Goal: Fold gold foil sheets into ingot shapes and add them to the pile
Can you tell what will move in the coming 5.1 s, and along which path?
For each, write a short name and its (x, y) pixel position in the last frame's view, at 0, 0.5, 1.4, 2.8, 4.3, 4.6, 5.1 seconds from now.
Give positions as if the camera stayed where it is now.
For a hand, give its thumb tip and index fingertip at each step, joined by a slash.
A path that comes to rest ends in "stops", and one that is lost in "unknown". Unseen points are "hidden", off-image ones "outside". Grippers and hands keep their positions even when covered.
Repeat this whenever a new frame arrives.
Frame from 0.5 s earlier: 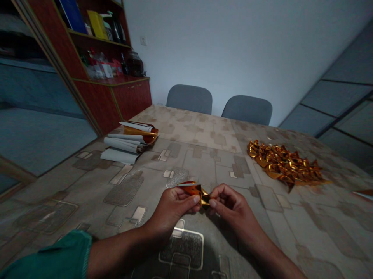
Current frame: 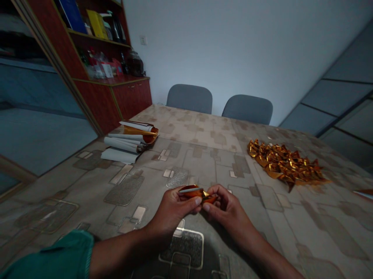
gold foil ingot: (199, 194) (199, 194) (199, 192) (202, 193) (208, 192) (197, 186) (201, 194)
left hand: (208, 199)/(205, 197) (206, 198)/(204, 195) (204, 199)/(202, 193) (205, 198)/(198, 186) (202, 197)/(209, 198) (200, 187)/(195, 185) (205, 195)/(198, 197)
right hand: (203, 204)/(208, 200) (200, 205)/(206, 196) (202, 206)/(205, 192) (204, 205)/(206, 190) (221, 188)/(212, 182) (214, 193)/(212, 185) (206, 199)/(209, 195)

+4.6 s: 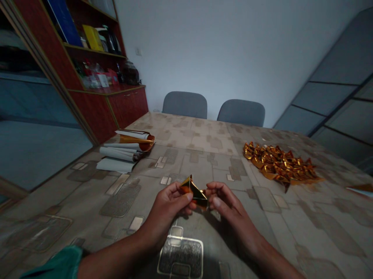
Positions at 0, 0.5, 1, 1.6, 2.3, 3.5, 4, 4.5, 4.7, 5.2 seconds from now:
gold foil ingot: (195, 192) (198, 200) (200, 202) (200, 202) (202, 203) (202, 205) (202, 208) (199, 200) stops
left hand: (197, 193)/(193, 191) (202, 200)/(195, 203) (203, 203)/(198, 204) (205, 206)/(200, 205) (207, 210)/(204, 210) (208, 209)/(203, 212) (208, 210)/(202, 214) (205, 205)/(204, 208) (208, 209)/(204, 211) (206, 205)/(200, 208)
right hand: (211, 198)/(209, 190) (203, 204)/(207, 200) (208, 224)/(197, 220) (203, 214)/(208, 221) (205, 208)/(215, 218) (208, 209)/(212, 221) (205, 211)/(211, 222) (205, 208)/(204, 214) (202, 208)/(205, 220) (205, 207)/(209, 201)

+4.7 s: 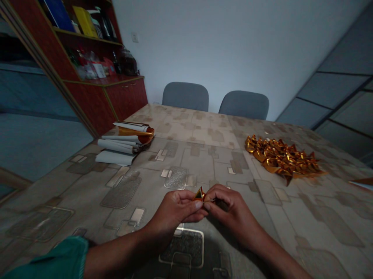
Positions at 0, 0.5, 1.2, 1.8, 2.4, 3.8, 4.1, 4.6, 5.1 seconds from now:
left hand: (209, 202)/(205, 203) (206, 198)/(201, 201) (206, 198)/(201, 201) (204, 196)/(200, 200) (204, 195)/(200, 198) (200, 189)/(196, 195) (208, 200)/(199, 201) (206, 198)/(198, 199) (204, 194)/(196, 197)
right hand: (203, 201)/(205, 212) (206, 200)/(210, 194) (209, 197)/(210, 186) (207, 196)/(210, 201) (210, 193)/(211, 201) (206, 198)/(210, 203) (205, 200)/(205, 197) (202, 202)/(207, 201) (206, 196)/(211, 196)

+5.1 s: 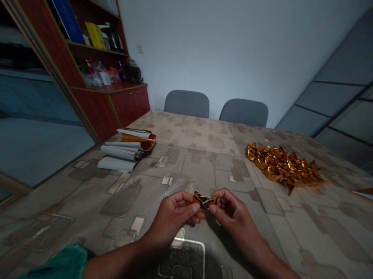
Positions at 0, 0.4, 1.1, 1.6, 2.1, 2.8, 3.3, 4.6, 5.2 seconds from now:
gold foil ingot: (204, 201) (203, 199) (205, 198) (203, 198) (201, 196) (204, 198) (203, 203) (206, 200) (209, 208)
left hand: (205, 203)/(197, 206) (205, 200)/(198, 199) (204, 202)/(200, 203) (204, 202)/(199, 201) (203, 201)/(196, 201) (204, 201)/(195, 203) (199, 196)/(195, 202) (204, 200)/(196, 204) (208, 207)/(205, 210)
right hand: (207, 205)/(212, 205) (209, 206)/(213, 206) (207, 207)/(212, 209) (206, 206)/(210, 204) (210, 201)/(211, 209) (204, 209)/(207, 211) (204, 212)/(207, 217) (209, 212)/(208, 195) (206, 214)/(202, 200)

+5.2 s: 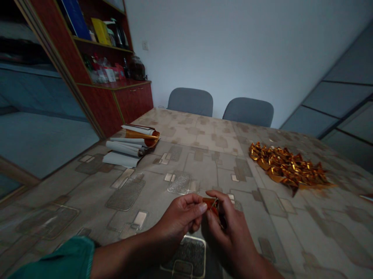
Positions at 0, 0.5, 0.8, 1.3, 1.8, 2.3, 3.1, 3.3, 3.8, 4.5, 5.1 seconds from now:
gold foil ingot: (212, 206) (212, 212) (214, 227) (217, 232) (217, 227) (218, 228) (215, 231) (214, 230) (211, 226) (210, 223) (211, 220)
left hand: (210, 205)/(207, 208) (208, 204)/(207, 208) (212, 216)/(208, 219) (213, 219)/(208, 225) (211, 214)/(209, 220) (209, 217)/(208, 220) (207, 218)/(201, 223) (206, 215)/(198, 222) (207, 212)/(207, 213) (207, 209)/(207, 206) (207, 207)/(207, 202)
right hand: (208, 212)/(204, 198) (217, 199)/(216, 219) (217, 207)/(218, 231) (218, 210)/(216, 233) (217, 215)/(209, 224) (220, 212)/(212, 229) (216, 215)/(215, 229) (215, 213)/(216, 228) (214, 210)/(215, 227) (214, 208)/(223, 226) (214, 205)/(223, 224)

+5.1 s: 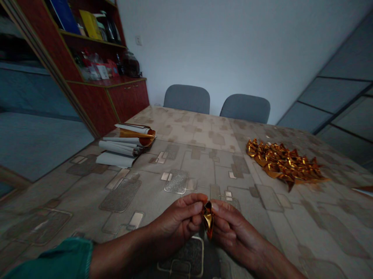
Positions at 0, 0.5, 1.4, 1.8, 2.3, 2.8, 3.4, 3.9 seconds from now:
gold foil ingot: (208, 219) (206, 216) (205, 216) (204, 214) (206, 210) (204, 211) stops
left hand: (204, 206)/(204, 201) (203, 203)/(204, 198) (203, 203)/(204, 199) (202, 203)/(204, 200) (207, 208)/(215, 199) (207, 214)/(210, 201) (207, 215)/(206, 201) (206, 214)/(206, 202)
right hand: (211, 204)/(220, 222) (211, 203)/(220, 220) (209, 208)/(205, 210) (208, 209)/(206, 213) (209, 205)/(206, 199) (205, 214)/(206, 202) (207, 218)/(213, 213) (208, 214)/(210, 210)

